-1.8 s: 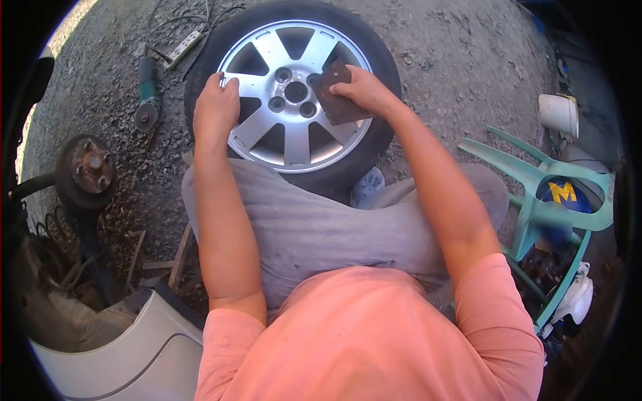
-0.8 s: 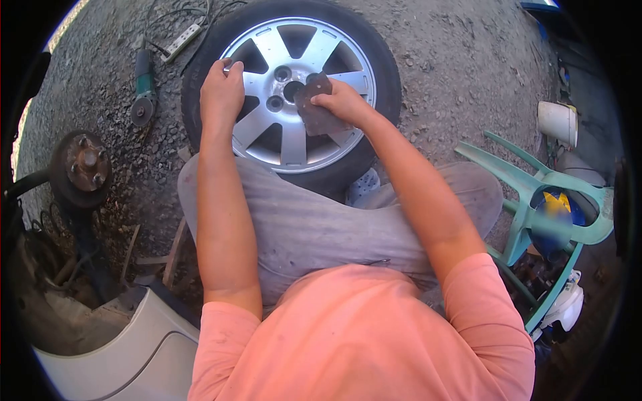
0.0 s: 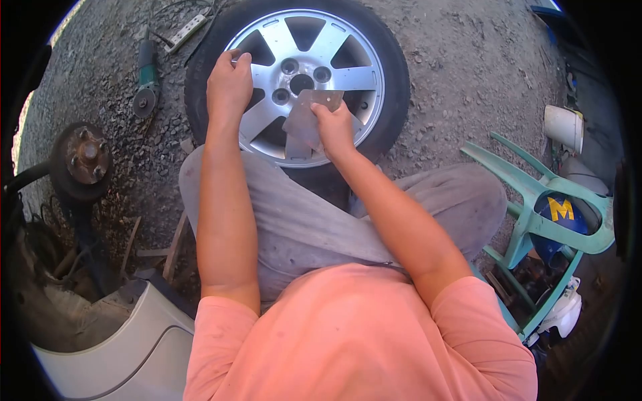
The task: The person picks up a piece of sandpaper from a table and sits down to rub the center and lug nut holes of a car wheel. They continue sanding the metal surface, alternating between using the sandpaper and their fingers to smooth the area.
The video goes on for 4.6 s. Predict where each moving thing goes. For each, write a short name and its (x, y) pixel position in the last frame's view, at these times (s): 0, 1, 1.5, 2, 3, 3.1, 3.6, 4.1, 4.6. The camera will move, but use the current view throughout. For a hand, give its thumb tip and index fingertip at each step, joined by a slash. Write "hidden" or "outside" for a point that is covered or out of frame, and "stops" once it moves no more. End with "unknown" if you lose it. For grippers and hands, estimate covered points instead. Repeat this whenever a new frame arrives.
dark brown sandpaper sheet: (310, 118) (345, 85) (308, 94) (300, 99) (294, 98) (294, 96) (295, 98) (300, 92) (301, 98)
left hand: (245, 55)/(235, 54) (240, 57)/(226, 54) (187, 63)/(162, 73) (188, 66)/(172, 78) stops
right hand: (312, 101)/(312, 97) (338, 76)/(337, 68) (318, 95)/(307, 90) (313, 96)/(300, 98) (308, 94)/(294, 96) stops

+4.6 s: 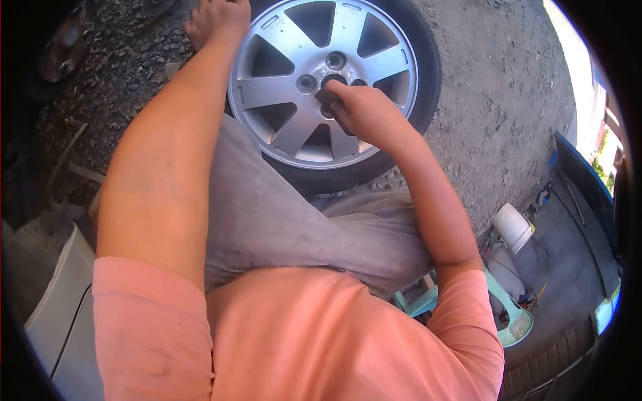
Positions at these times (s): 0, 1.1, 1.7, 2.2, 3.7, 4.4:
right hand: (340, 102)/(330, 93) (337, 100)/(331, 81) (345, 95)/(338, 73) (337, 97)/(327, 77) (337, 110)/(337, 92) (329, 104)/(329, 93)

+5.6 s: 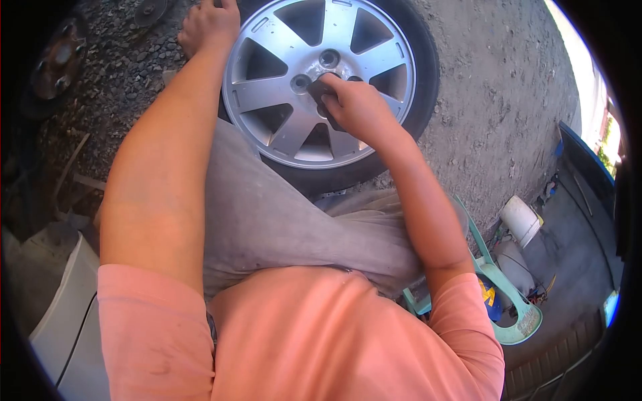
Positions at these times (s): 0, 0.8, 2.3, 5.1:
dark brown sandpaper sheet: (324, 101) (328, 102) (320, 106) (449, 120)
left hand: outside outside outside (319, 142)/(307, 94)
right hand: (328, 98)/(320, 84) (329, 97)/(326, 81) (324, 106)/(316, 89) (469, 98)/(461, 85)

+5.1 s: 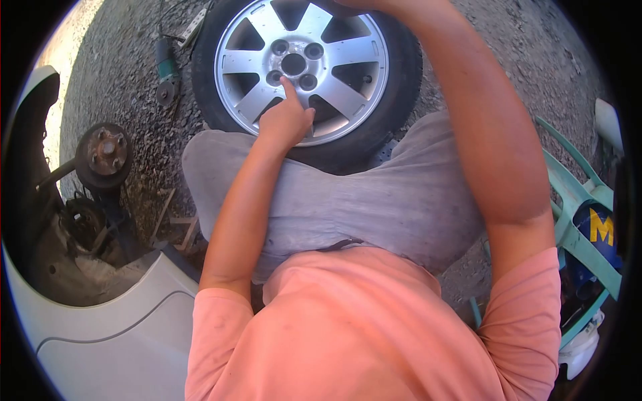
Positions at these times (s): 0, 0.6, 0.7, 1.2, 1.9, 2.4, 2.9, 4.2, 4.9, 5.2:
dark brown sandpaper sheet: (341, 7) (335, 13) (334, 15) (318, 23) (287, 69) (252, 108) (252, 110) (248, 111) (250, 109) (248, 101)
left hand: (312, 111)/(280, 82) (312, 114)/(288, 87) (309, 111)/(284, 86) (254, 67)/(239, 61) (197, 64)/(189, 69) (198, 61)/(187, 67) unknown
right hand: outside outside outside (315, 26)/(306, 16) (287, 71)/(285, 65) (241, 103)/(253, 85) (241, 106)/(253, 90) (241, 109)/(245, 94) (243, 106)/(247, 91) (239, 98)/(246, 92)

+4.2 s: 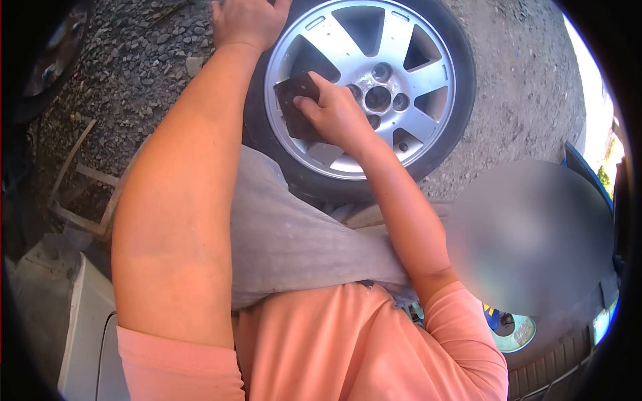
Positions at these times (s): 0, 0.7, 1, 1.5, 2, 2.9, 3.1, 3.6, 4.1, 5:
dark brown sandpaper sheet: (299, 106) (302, 105) (313, 100) (317, 115) (300, 114) (299, 112) (325, 99) (349, 51) (350, 46) (357, 38)
right hand: (298, 101)/(303, 79) (303, 99)/(309, 78) (312, 91)/(313, 83) (316, 105)/(320, 95) (301, 103)/(312, 84) (298, 102)/(310, 83) (326, 85)/(330, 74) (354, 36)/(353, 28) (352, 29)/(351, 24) (353, 26)/(350, 20)

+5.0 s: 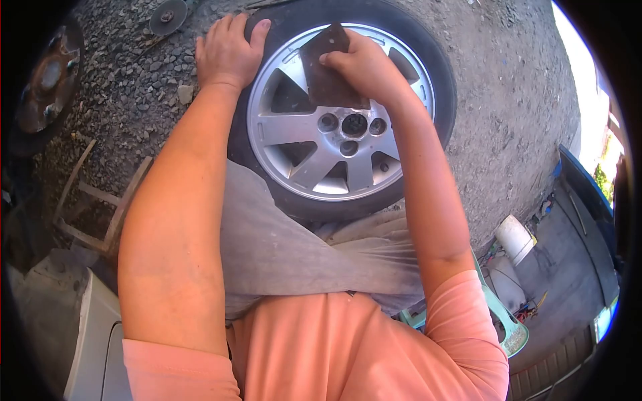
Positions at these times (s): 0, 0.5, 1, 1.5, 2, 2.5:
dark brown sandpaper sheet: (330, 69) (323, 72) (343, 68) (344, 59) (321, 83) (311, 83)
right hand: (325, 59)/(324, 51) (318, 61)/(317, 54) (335, 56)/(330, 50) (335, 47)/(331, 44) (317, 74)/(320, 64) (300, 104)/(291, 78)

